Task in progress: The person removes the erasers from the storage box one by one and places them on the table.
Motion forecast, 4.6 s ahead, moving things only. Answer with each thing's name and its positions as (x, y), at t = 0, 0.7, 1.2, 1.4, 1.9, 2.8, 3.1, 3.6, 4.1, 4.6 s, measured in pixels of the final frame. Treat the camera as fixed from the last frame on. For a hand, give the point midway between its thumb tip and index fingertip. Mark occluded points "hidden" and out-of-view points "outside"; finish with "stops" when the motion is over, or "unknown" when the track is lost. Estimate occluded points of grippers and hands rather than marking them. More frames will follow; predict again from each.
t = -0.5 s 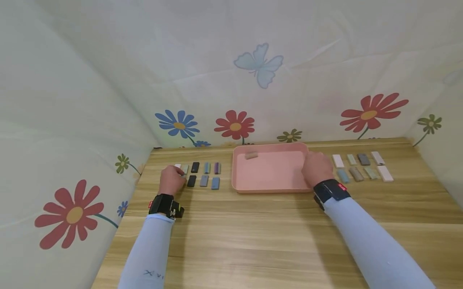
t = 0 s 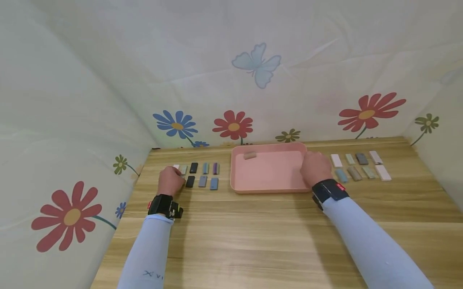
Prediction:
brown eraser: (250, 156) (250, 156) hidden hidden hidden hidden hidden (235, 160) (186, 159) (167, 173)
left hand: (187, 176) (221, 147) (257, 151) (259, 153) (258, 159) (260, 168) (257, 172) (242, 161) (197, 161) (176, 173)

